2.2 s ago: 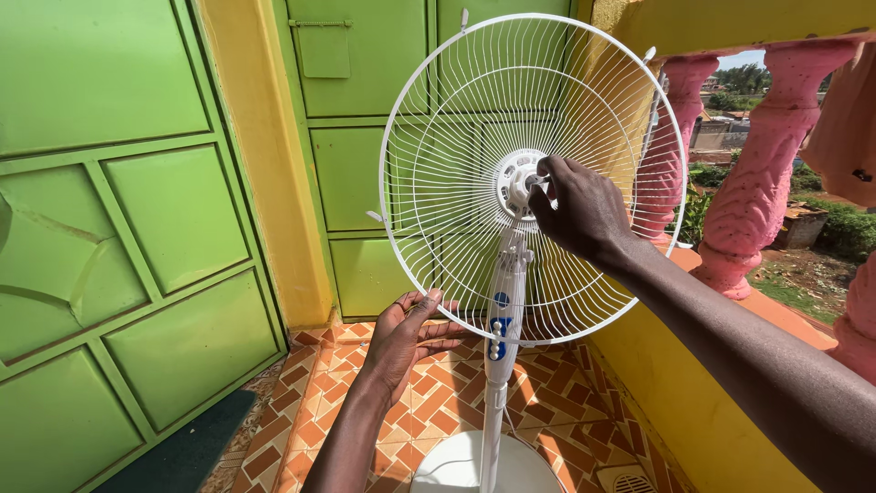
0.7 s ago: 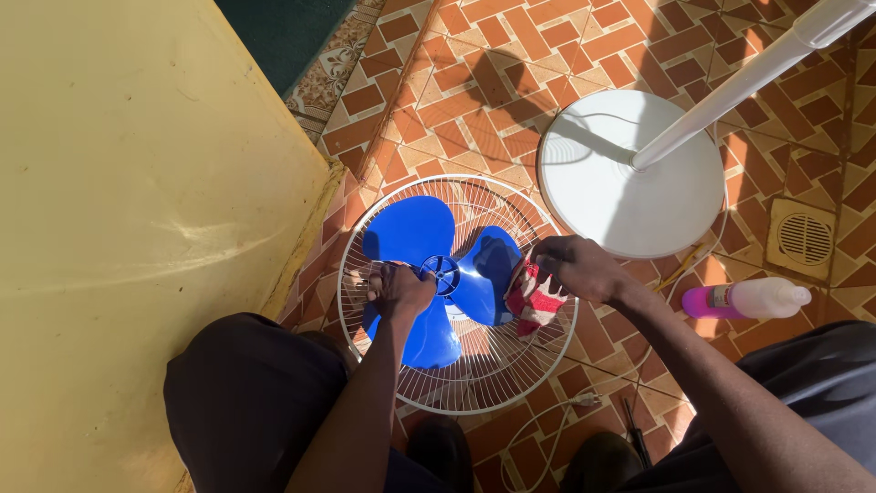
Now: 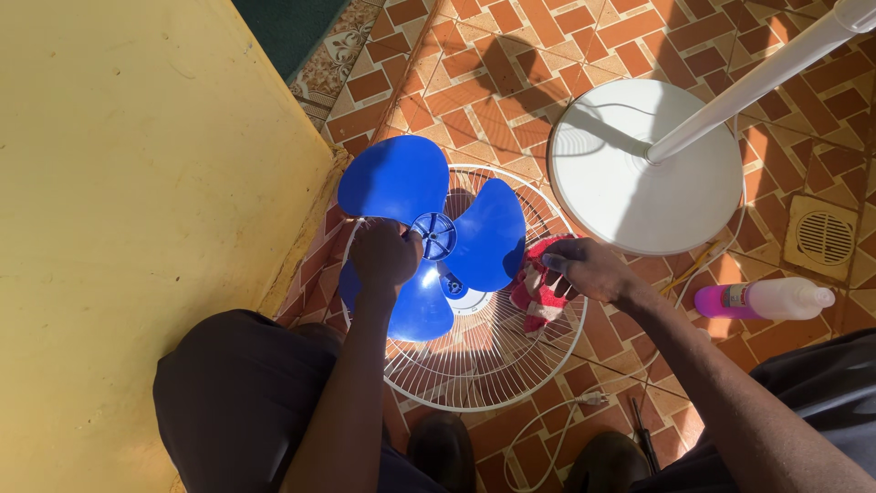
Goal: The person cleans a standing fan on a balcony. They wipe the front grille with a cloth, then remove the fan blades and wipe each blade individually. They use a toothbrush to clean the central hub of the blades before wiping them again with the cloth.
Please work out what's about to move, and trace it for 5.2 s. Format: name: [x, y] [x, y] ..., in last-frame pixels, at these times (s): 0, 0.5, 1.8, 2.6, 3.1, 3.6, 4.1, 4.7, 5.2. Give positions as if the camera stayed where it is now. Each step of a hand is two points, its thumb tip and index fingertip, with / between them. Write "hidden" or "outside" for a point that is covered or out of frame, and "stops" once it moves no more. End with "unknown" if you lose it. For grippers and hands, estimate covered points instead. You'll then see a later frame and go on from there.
blue three-blade fan propeller: [433, 237] [475, 200] [463, 141] [511, 102] [497, 76] outside hidden hidden hidden
red and white cloth: [542, 285] [560, 277] [548, 269] [568, 147] [570, 124] outside hidden hidden hidden
left hand: [414, 232]/[407, 238] [456, 195]/[463, 213] [469, 179]/[468, 163] [521, 120]/[530, 112] [500, 97]/[534, 93] [561, 36]/[593, 36] unknown
right hand: [546, 256]/[542, 264] [494, 255]/[480, 236] [528, 310]/[520, 266] [524, 186]/[544, 137] [526, 163]/[538, 123] [599, 86]/outside unknown

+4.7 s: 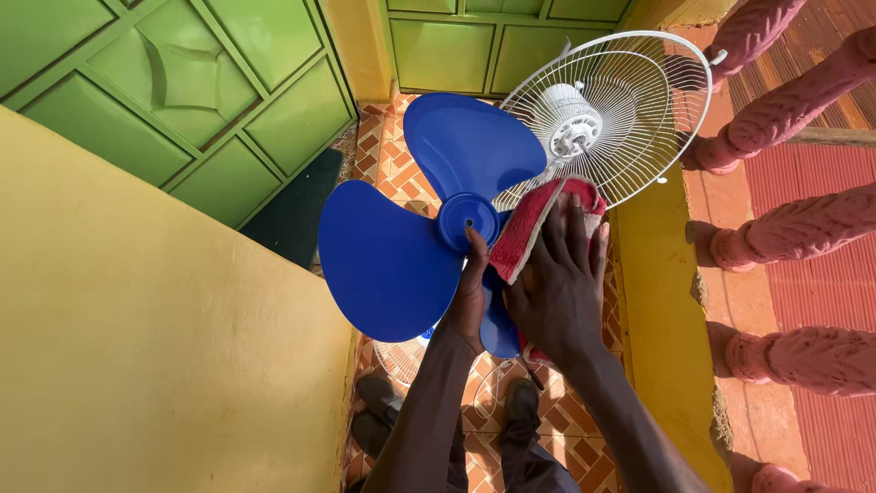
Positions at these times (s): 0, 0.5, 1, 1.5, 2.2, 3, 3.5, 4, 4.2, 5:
blue three-blade fan propeller: [468, 223] [500, 178] [504, 161] [506, 142] [508, 148] [501, 172] [502, 181] [481, 197] [477, 189] [464, 210]
red and white cloth: [543, 229] [565, 225] [580, 194] [618, 143] [600, 152] [562, 215] [565, 221] [559, 235] [581, 250] [583, 278]
left hand: [469, 238]/[499, 223] [498, 190]/[547, 188] [508, 174]/[556, 167] [502, 160]/[566, 149] [505, 166]/[562, 153] [497, 188]/[551, 194] [504, 200]/[548, 203] [477, 213]/[532, 206] [473, 201]/[527, 196] [495, 212]/[526, 214]
right hand: [507, 279]/[526, 217] [528, 272]/[543, 216] [525, 245]/[546, 187] [567, 183]/[612, 130] [540, 205]/[576, 154] [511, 278]/[527, 233] [511, 279]/[528, 237] [546, 211]/[574, 185] [586, 185]/[589, 217] [579, 229]/[565, 230]

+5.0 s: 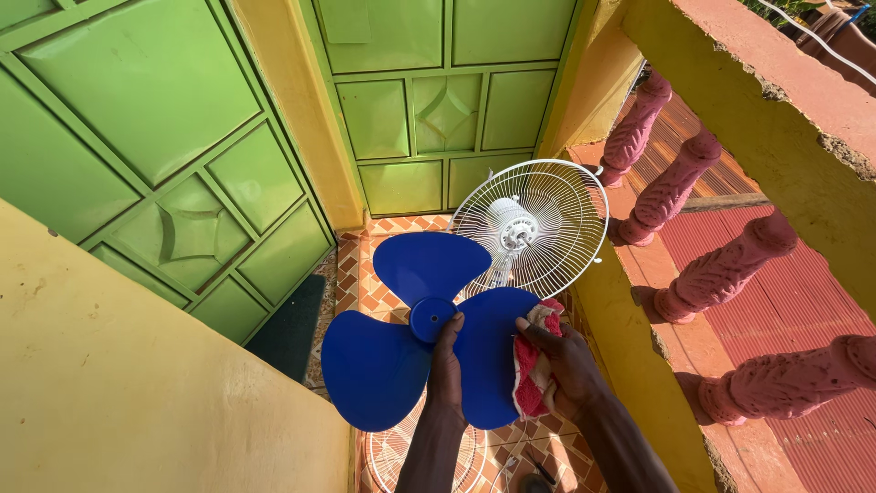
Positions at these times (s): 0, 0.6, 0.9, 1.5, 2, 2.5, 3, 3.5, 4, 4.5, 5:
blue three-blade fan propeller: [434, 319] [456, 318] [441, 292] [443, 288] [478, 306] [453, 312] [448, 302] [442, 310] [435, 313] [421, 315] [421, 314]
red and white cloth: [537, 360] [533, 365] [532, 356] [520, 377] [586, 315] [509, 325] [499, 344] [496, 339] [479, 383] [466, 404] [474, 395]
left hand: [458, 317]/[484, 315] [466, 318]/[477, 315] [456, 294]/[467, 288] [474, 322]/[468, 310] [429, 321]/[469, 307] [444, 319]/[478, 311] [434, 313]/[477, 310] [437, 326]/[472, 314] [432, 323]/[482, 336] [417, 330]/[476, 334] [416, 334]/[475, 339]
right hand: [523, 322]/[515, 323] [506, 340]/[508, 349] [522, 310]/[517, 318] [522, 329]/[515, 332] [569, 272]/[569, 307] [514, 338]/[507, 315] [469, 379]/[470, 376] [477, 363]/[482, 363] [454, 415]/[462, 426] [455, 437]/[453, 438] [457, 427]/[460, 425]

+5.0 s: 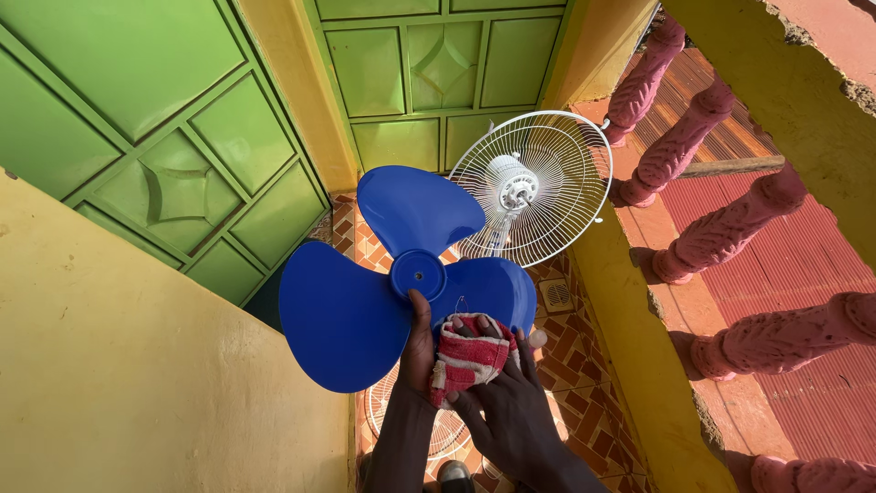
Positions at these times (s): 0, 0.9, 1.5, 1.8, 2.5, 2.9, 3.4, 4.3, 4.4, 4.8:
blue three-blade fan propeller: [418, 277] [439, 278] [480, 298] [519, 337] [517, 338] [517, 338] [535, 327] [523, 335] [522, 333] [529, 320]
red and white cloth: [472, 356] [539, 289] [574, 357] [612, 343] [536, 313] [541, 334] [542, 364] [537, 312] [538, 314] [536, 359]
left hand: [413, 296]/[473, 301] [431, 299]/[475, 285] [387, 355]/[456, 318] [447, 363]/[491, 324] [526, 377]/[529, 337] [523, 376]/[524, 356] [534, 362]/[539, 335] [542, 360]/[540, 321] [538, 359]/[539, 329] [520, 315]/[544, 327]
right hand: [455, 388]/[458, 386] [520, 287]/[523, 292] [571, 348]/[572, 356] [612, 335]/[616, 349] [551, 348]/[545, 316] [534, 352]/[537, 341] [549, 355]/[544, 352] [539, 356]/[528, 328] [543, 374]/[531, 336] [504, 399]/[511, 362]

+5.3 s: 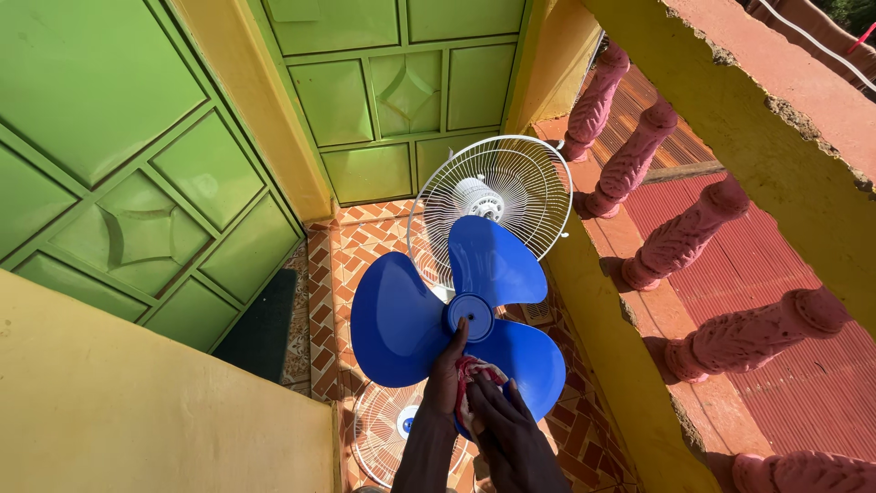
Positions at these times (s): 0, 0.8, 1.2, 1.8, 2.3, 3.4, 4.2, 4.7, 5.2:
blue three-blade fan propeller: [469, 318] [479, 323] [453, 312] [425, 306] [463, 309] [498, 299] [529, 308] [506, 299] [477, 302]
red and white cloth: [479, 383] [514, 321] [508, 375] [481, 427] [561, 369] [558, 327] [566, 365] [585, 320] [568, 373]
left hand: [460, 327]/[486, 332] [481, 337]/[493, 324] [450, 325]/[452, 310] [440, 315]/[450, 313] [477, 326]/[489, 323] [494, 311]/[523, 312] [516, 323]/[544, 330] [494, 317]/[527, 313] [486, 318]/[507, 306]
right hand: [474, 421]/[469, 382] [486, 370]/[515, 323] [499, 350]/[512, 359] [474, 392]/[467, 397] [545, 337]/[542, 365] [532, 367]/[549, 321] [523, 394]/[520, 357] [569, 332]/[593, 319] [563, 361]/[560, 388]

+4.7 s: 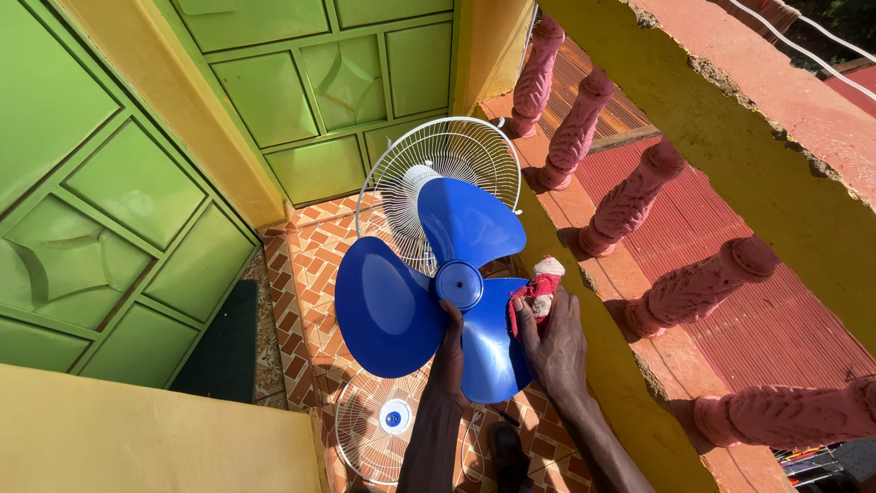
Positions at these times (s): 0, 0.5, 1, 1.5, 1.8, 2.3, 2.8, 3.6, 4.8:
blue three-blade fan propeller: [458, 285] [430, 291] [453, 294] [446, 314] [460, 309] [457, 304] [455, 315] [438, 307] [489, 339]
red and white cloth: [535, 294] [524, 348] [517, 338] [488, 361] [511, 329] [530, 332] [516, 339] [526, 411] [513, 360]
left hand: [446, 304]/[481, 295] [439, 306]/[462, 292] [443, 320]/[454, 343] [432, 332]/[474, 320] [449, 322]/[480, 321] [464, 322]/[476, 323] [455, 331]/[468, 330] [450, 329]/[445, 315] [488, 364]/[490, 354]
right hand: [521, 309]/[544, 293] [518, 338]/[518, 364] [517, 367]/[517, 349] [464, 383]/[474, 337] [476, 336]/[505, 299] [504, 326]/[537, 299] [510, 306]/[519, 333] [519, 381]/[526, 387] [518, 353]/[522, 326]

